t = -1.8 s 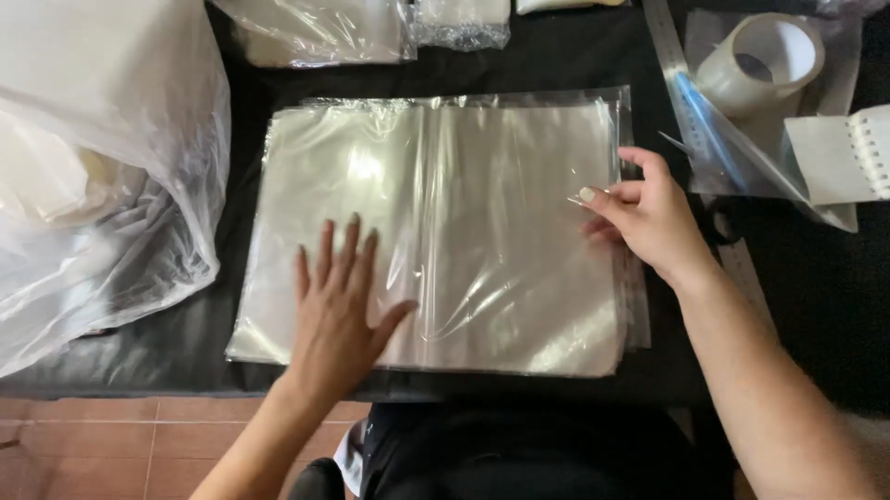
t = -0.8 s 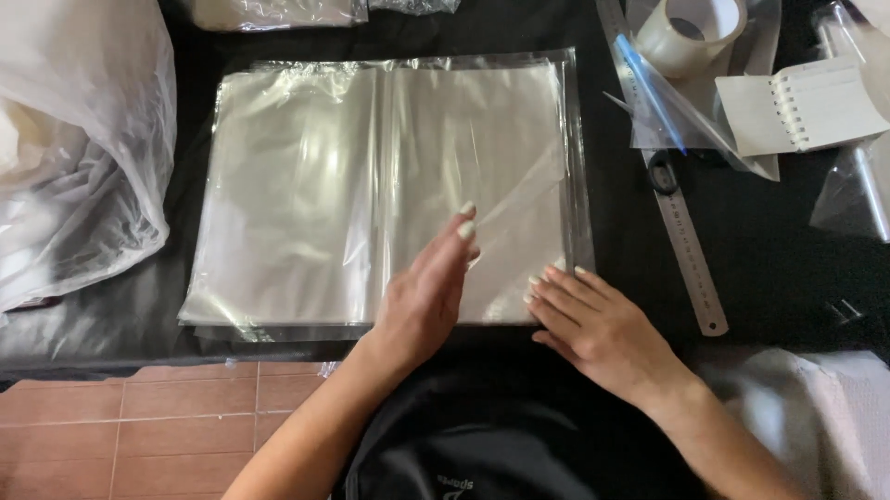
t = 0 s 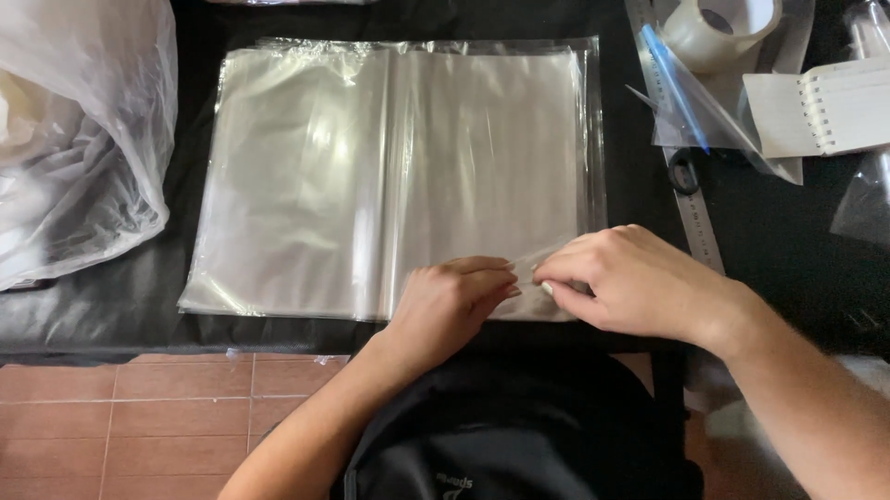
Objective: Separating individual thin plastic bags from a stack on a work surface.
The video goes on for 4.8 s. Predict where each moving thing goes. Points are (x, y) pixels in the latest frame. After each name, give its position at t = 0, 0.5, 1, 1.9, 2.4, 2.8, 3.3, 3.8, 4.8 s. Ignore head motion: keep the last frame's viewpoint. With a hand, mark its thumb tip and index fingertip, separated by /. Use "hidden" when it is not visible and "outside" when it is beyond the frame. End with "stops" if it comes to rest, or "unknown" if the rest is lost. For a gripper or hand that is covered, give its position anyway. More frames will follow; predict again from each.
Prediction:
left hand: (509, 287)/(512, 279) (493, 258)/(501, 244) (466, 255)/(485, 256) (470, 232)/(459, 196) (532, 288)/(527, 260) (521, 272)/(523, 266) (500, 257)/(523, 270) (513, 254)/(519, 246) (508, 263)/(527, 247)
right hand: (547, 280)/(571, 297) (557, 274)/(564, 250) (574, 305)/(558, 293) (575, 321)/(555, 295) (553, 281)/(568, 279) (554, 272)/(560, 266) (564, 268)/(555, 253) (563, 270)/(584, 264) (564, 317)/(552, 302)

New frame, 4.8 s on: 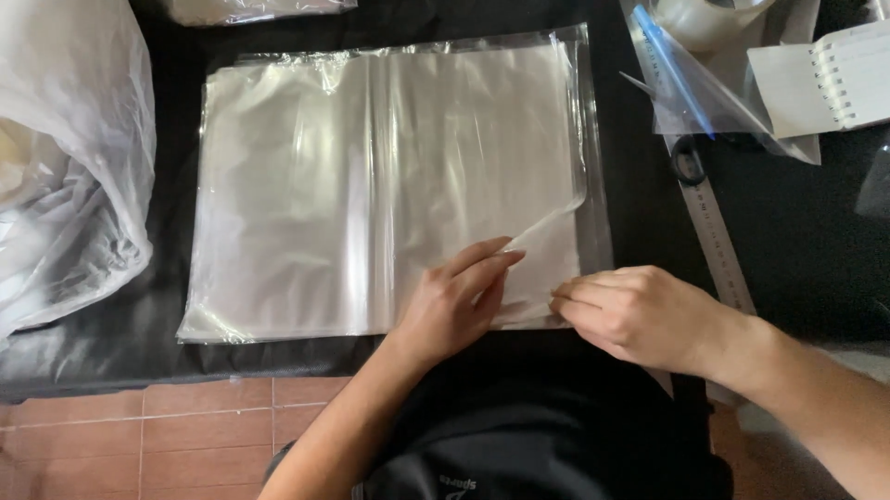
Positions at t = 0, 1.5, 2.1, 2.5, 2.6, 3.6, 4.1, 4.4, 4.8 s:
bunch of clear plastic bags: (476, 187) (480, 167) (475, 181) stops
left hand: (502, 273)/(520, 256) (506, 270)/(522, 252) (542, 308)/(524, 269) (486, 245)/(485, 253) (480, 241)/(479, 257) (487, 273)/(495, 294) (470, 263)/(503, 237) (505, 254)/(510, 247) (479, 235)/(469, 236)
right hand: (567, 323)/(553, 308) (569, 323)/(551, 309) (564, 279)/(553, 270) (562, 334)/(542, 312) (553, 322)/(545, 312) (565, 288)/(551, 287) (551, 262)/(537, 260) (514, 242)/(499, 225) (547, 311)/(550, 263)

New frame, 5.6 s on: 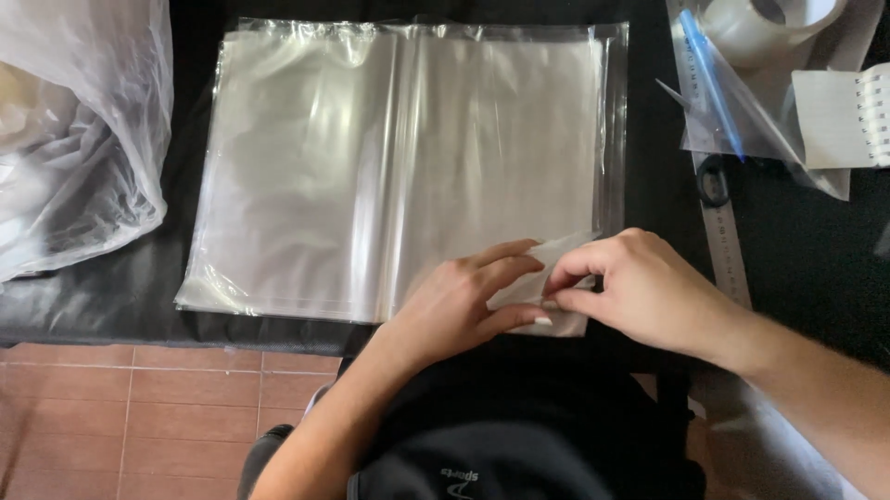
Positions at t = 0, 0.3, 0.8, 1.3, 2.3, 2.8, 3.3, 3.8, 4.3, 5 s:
left hand: (539, 310)/(541, 267) (528, 291)/(534, 283) (516, 267)/(513, 254) (487, 251)/(476, 228) (493, 251)/(482, 248) (497, 259)/(503, 251) (453, 241)/(486, 253) (505, 278)/(508, 255) (487, 251)/(463, 241) (521, 283)/(525, 281)
right hand: (551, 296)/(551, 303) (550, 275)/(530, 275) (562, 296)/(556, 276) (567, 313)/(560, 300) (559, 298)/(559, 291) (520, 235)/(542, 220) (548, 295)/(540, 287) (523, 233)/(535, 243) (569, 333)/(548, 305) (555, 273)/(567, 274)

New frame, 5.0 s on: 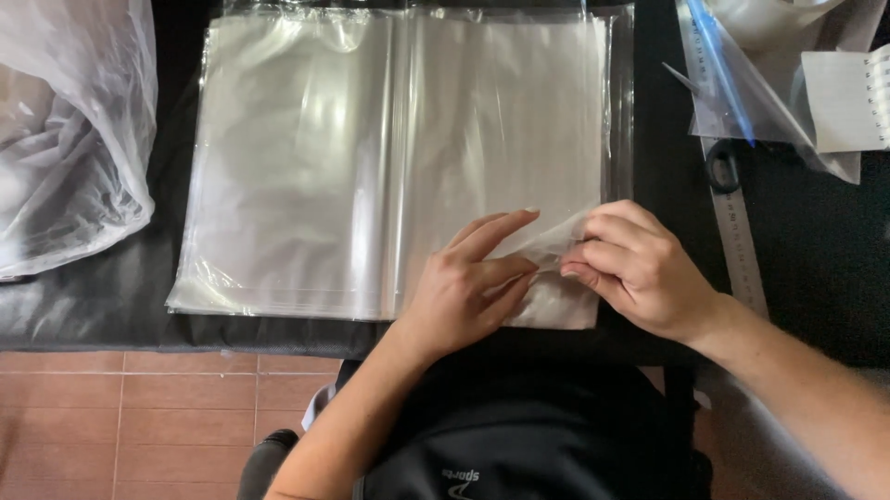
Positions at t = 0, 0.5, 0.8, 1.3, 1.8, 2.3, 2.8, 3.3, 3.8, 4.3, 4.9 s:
left hand: (530, 277)/(533, 274) (509, 254)/(507, 256) (494, 257)/(529, 266) (524, 268)/(525, 264) (501, 257)/(528, 270) (522, 277)/(529, 272) (532, 278)/(511, 274) (504, 242)/(499, 249) (544, 301)/(539, 271) (478, 266)/(541, 262) (521, 277)/(531, 266)
right hand: (563, 265)/(574, 267) (571, 307)/(567, 290) (574, 294)/(560, 283) (570, 278)/(572, 238) (572, 289)/(558, 278) (575, 262)/(570, 255) (571, 288)/(597, 238) (579, 290)/(576, 279) (576, 260)/(591, 251) (564, 291)/(551, 280) (564, 255)/(564, 252)

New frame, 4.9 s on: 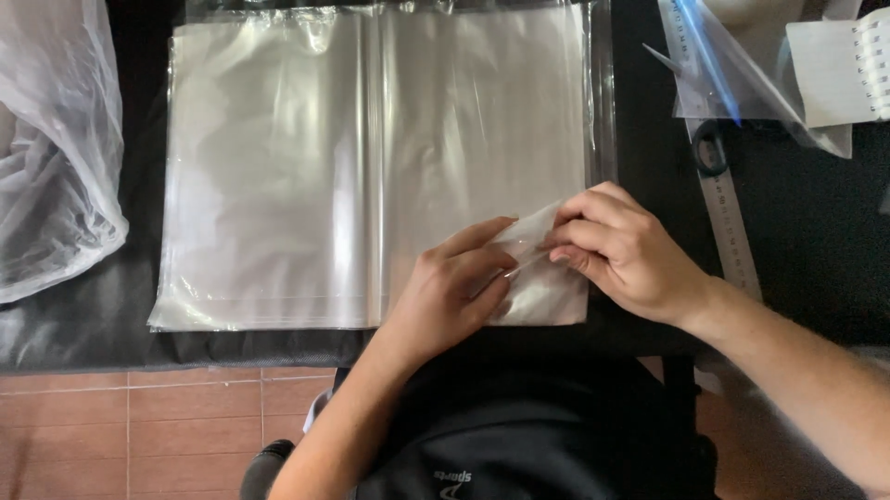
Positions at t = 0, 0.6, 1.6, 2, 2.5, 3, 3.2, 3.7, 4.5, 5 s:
left hand: (506, 276)/(516, 264) (483, 253)/(501, 274) (487, 250)/(497, 250) (492, 265)/(512, 274) (513, 276)/(515, 273) (497, 257)/(503, 268) (497, 277)/(515, 281) (514, 273)/(518, 270) (495, 305)/(505, 241) (492, 295)/(497, 247)
right hand: (549, 250)/(551, 246) (552, 289)/(545, 277) (567, 299)/(557, 289) (558, 285)/(544, 280) (563, 264)/(562, 238) (554, 292)/(547, 284) (552, 277)/(545, 276) (551, 283)/(563, 240) (561, 258)/(551, 260) (552, 271)/(535, 265)

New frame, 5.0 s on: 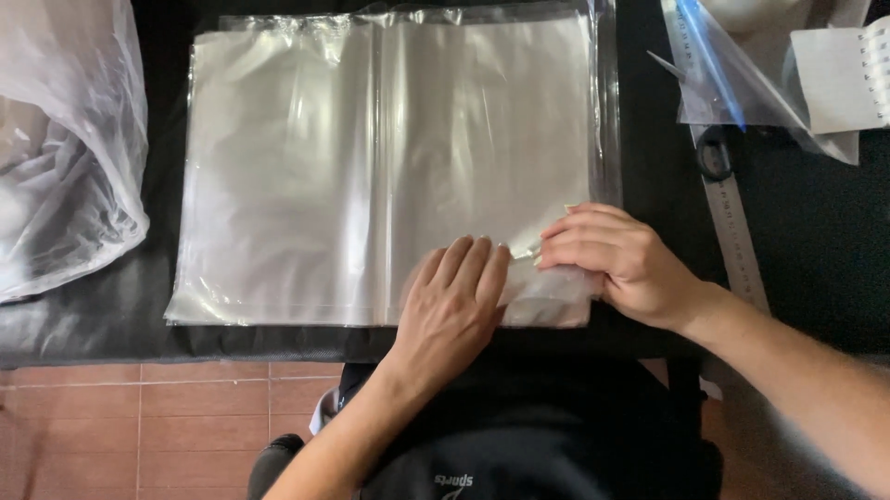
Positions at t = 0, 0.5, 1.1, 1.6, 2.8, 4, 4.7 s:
left hand: (498, 295)/(503, 246) (483, 273)/(530, 247) (460, 273)/(497, 230) (484, 255)/(472, 267) (472, 245)/(475, 236) (465, 249)/(446, 243) (504, 279)/(496, 247)
right hand: (556, 270)/(540, 264) (518, 217)/(500, 190) (554, 280)/(542, 271) (548, 240)/(559, 207) (487, 203)/(513, 214) (543, 270)/(548, 255) (524, 238)/(532, 242)

